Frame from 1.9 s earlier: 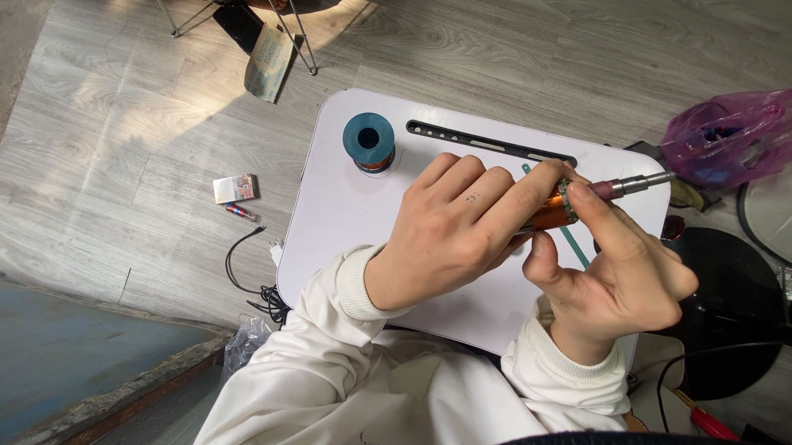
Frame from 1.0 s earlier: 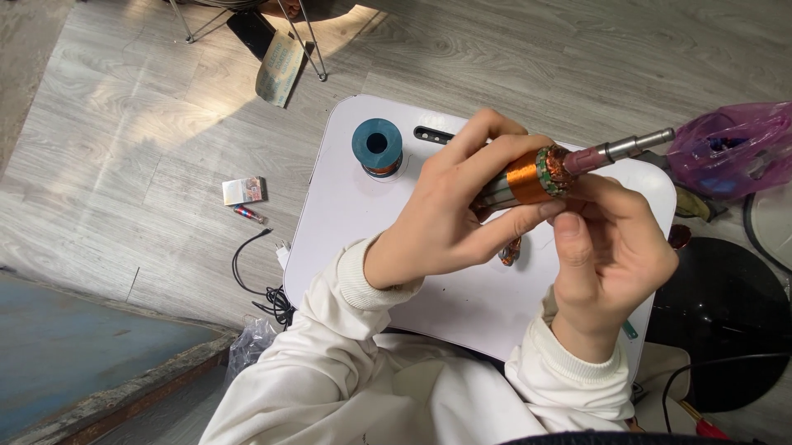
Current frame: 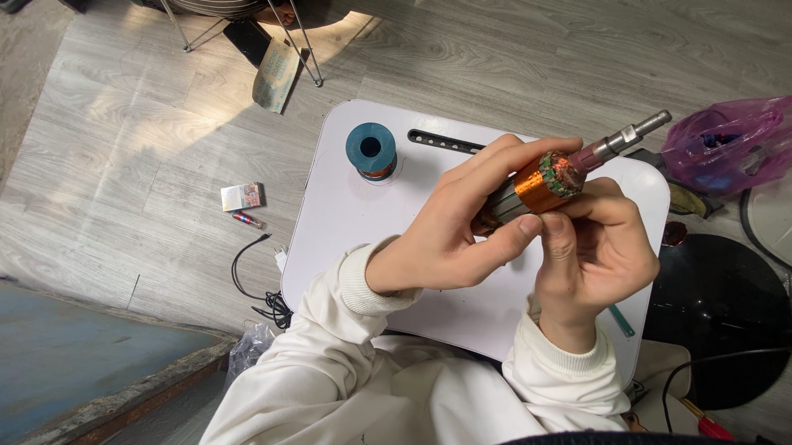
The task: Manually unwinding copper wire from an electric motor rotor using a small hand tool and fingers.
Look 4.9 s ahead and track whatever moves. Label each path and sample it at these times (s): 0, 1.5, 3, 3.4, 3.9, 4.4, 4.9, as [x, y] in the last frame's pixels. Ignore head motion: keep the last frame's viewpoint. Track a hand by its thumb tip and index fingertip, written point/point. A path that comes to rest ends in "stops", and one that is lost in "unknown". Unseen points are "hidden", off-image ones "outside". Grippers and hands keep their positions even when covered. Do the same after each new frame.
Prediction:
left hand: [539, 217]/[569, 142] [550, 217]/[556, 143] [541, 229]/[559, 151] [544, 223]/[558, 152] [539, 208]/[547, 146] [533, 213]/[551, 147] [532, 215]/[558, 136]
right hand: [552, 211]/[561, 207] [558, 202]/[567, 177] [559, 212]/[560, 194] [553, 216]/[555, 190] [532, 199]/[532, 195] [539, 201]/[543, 209] [544, 205]/[560, 208]

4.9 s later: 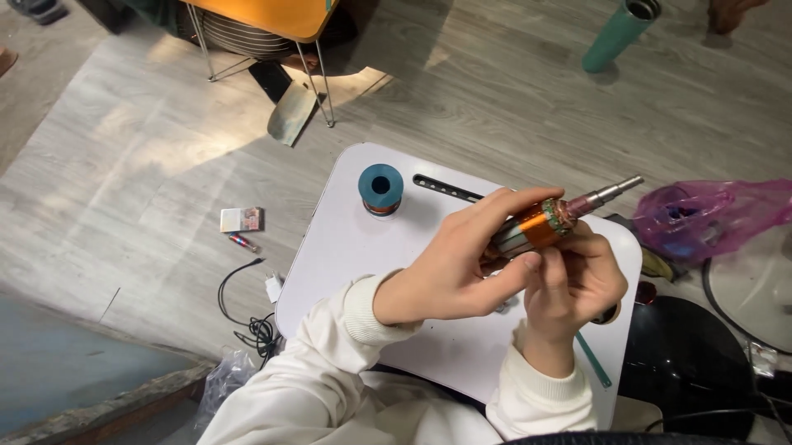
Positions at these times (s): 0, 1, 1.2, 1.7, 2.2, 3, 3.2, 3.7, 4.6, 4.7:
copper-wound motor rotor with steel shaft: [537, 226] [533, 233] [531, 233] [536, 230] [529, 228] [550, 240] [554, 243] [556, 252] stops
left hand: [535, 247]/[559, 185] [539, 258]/[562, 198] [542, 256]/[561, 196] [542, 259]/[550, 195] [537, 252]/[543, 191] [534, 253]/[552, 208] [537, 255]/[554, 210] [532, 258]/[547, 232] [517, 251]/[547, 235] [524, 252]/[549, 236]
right hand: [540, 244]/[553, 249] [540, 254]/[539, 264] [543, 254]/[540, 267] [543, 255]/[542, 252] [539, 250]/[542, 242] [552, 265]/[589, 221] [549, 261]/[579, 224] [553, 274]/[582, 232] stops

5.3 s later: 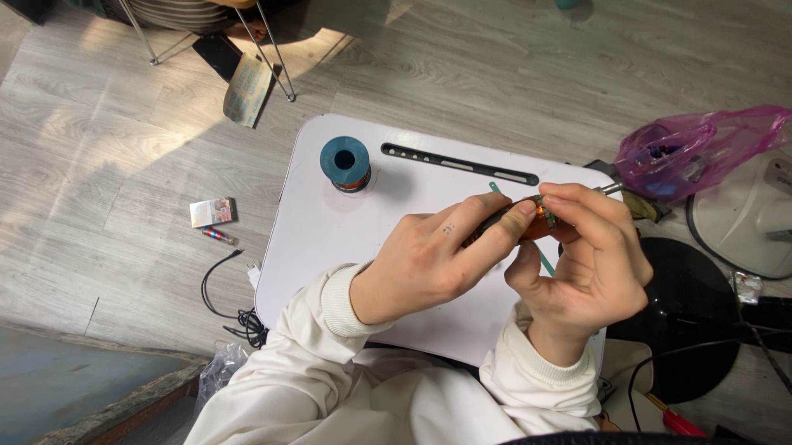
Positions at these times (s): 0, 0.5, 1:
copper-wound motor rotor with steel shaft: [530, 220] [505, 189] [489, 176]
left hand: [501, 221]/[522, 202] [492, 205]/[486, 169] [497, 203]/[481, 145]
right hand: [521, 238]/[554, 200] [562, 228]/[620, 170] [502, 205]/[502, 203]

